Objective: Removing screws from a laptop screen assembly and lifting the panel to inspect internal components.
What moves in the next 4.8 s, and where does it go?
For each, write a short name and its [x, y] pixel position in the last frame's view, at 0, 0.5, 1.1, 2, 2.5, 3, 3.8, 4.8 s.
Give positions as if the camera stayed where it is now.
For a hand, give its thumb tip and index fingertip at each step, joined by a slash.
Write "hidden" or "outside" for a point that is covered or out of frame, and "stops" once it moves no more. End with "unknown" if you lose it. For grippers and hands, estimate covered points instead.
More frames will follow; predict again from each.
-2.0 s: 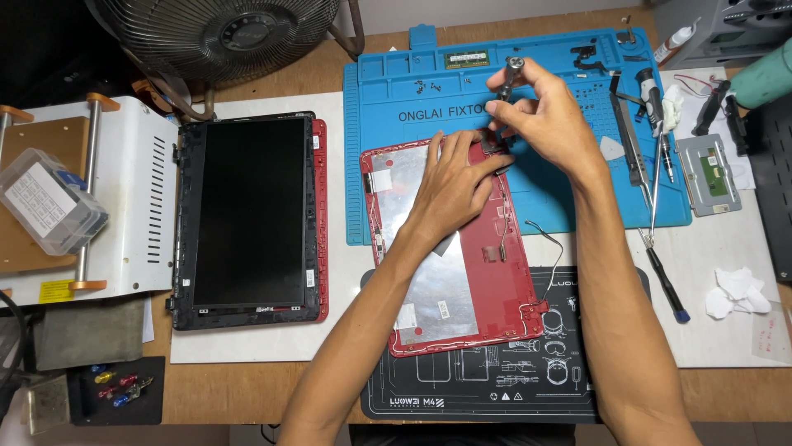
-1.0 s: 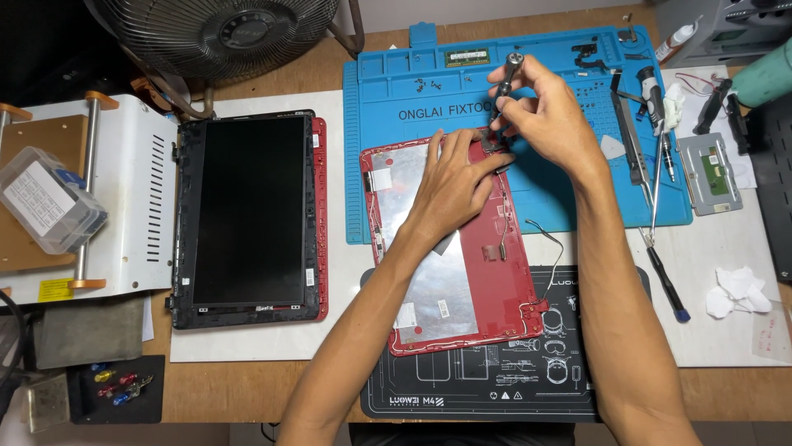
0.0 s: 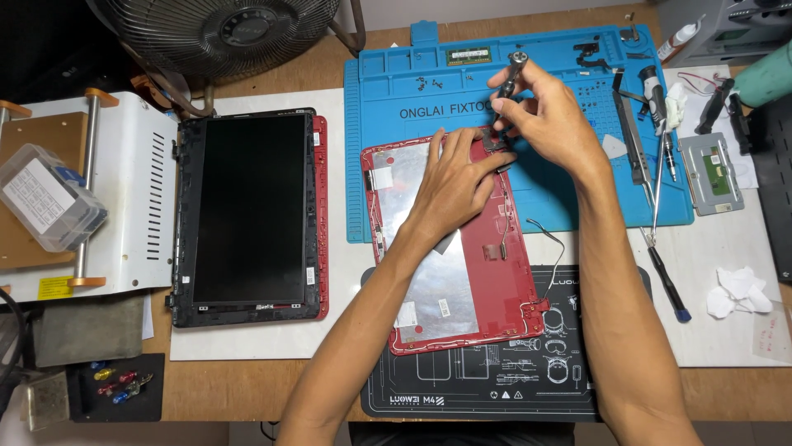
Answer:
dark precision screwdriver with silver cap: [507, 88] [510, 86] [523, 79] [615, 50] [634, 65] [634, 63] [631, 65] [625, 66]
right hand: [494, 101]/[491, 87] [496, 99]/[496, 85] [510, 88]/[510, 77] [607, 53]/[603, 48] [633, 64]/[630, 60] [637, 62]/[630, 58] [633, 67]/[630, 65] [624, 65]/[620, 65]

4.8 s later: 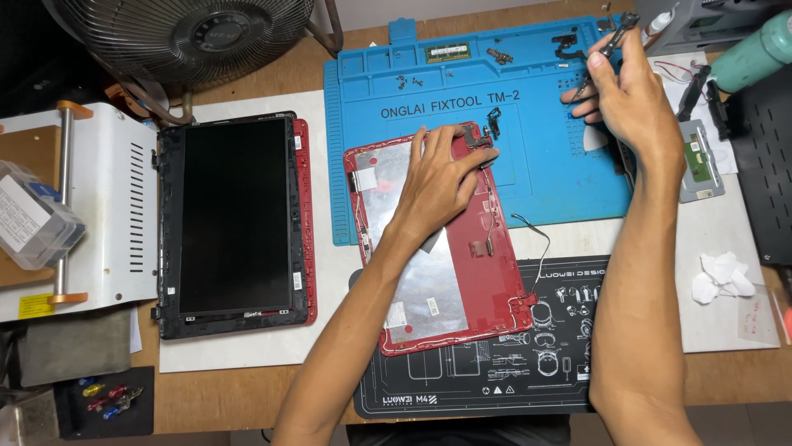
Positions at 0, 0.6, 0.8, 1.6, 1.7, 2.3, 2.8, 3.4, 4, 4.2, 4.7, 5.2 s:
dark precision screwdriver with silver cap: [600, 57] [610, 52] [609, 52] [609, 47] [611, 44] [488, 82] [472, 93] stops
left hand: [469, 169]/[494, 152] [468, 161]/[479, 124] [468, 160]/[474, 120] [447, 152]/[455, 113] [446, 153]/[455, 116] [442, 155]/[473, 134] [456, 157]/[480, 138] stops
right hand: [599, 57]/[595, 56] [608, 54]/[603, 53] [607, 53]/[605, 54] [601, 50]/[599, 47] [605, 48]/[602, 42] [473, 95]/[473, 83] [458, 106]/[461, 96] stops

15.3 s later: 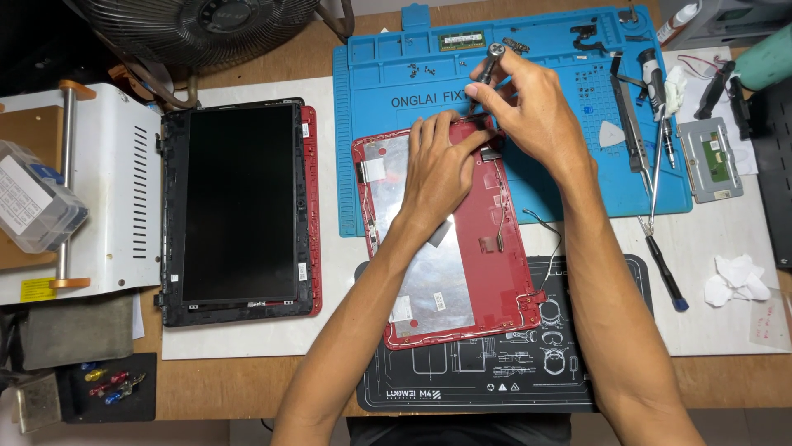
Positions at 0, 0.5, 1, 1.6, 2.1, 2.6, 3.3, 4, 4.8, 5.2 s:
dark precision screwdriver with silver cap: [484, 78] [483, 78] [483, 79] [483, 79] [485, 77] [484, 79] [481, 85] [470, 90] stops
right hand: [467, 85]/[473, 82] [466, 86]/[472, 83] [468, 87]/[472, 83] [467, 87]/[472, 82] [471, 83]/[470, 80] [471, 86]/[469, 81] [467, 96]/[470, 82] [453, 101]/[472, 76] stops

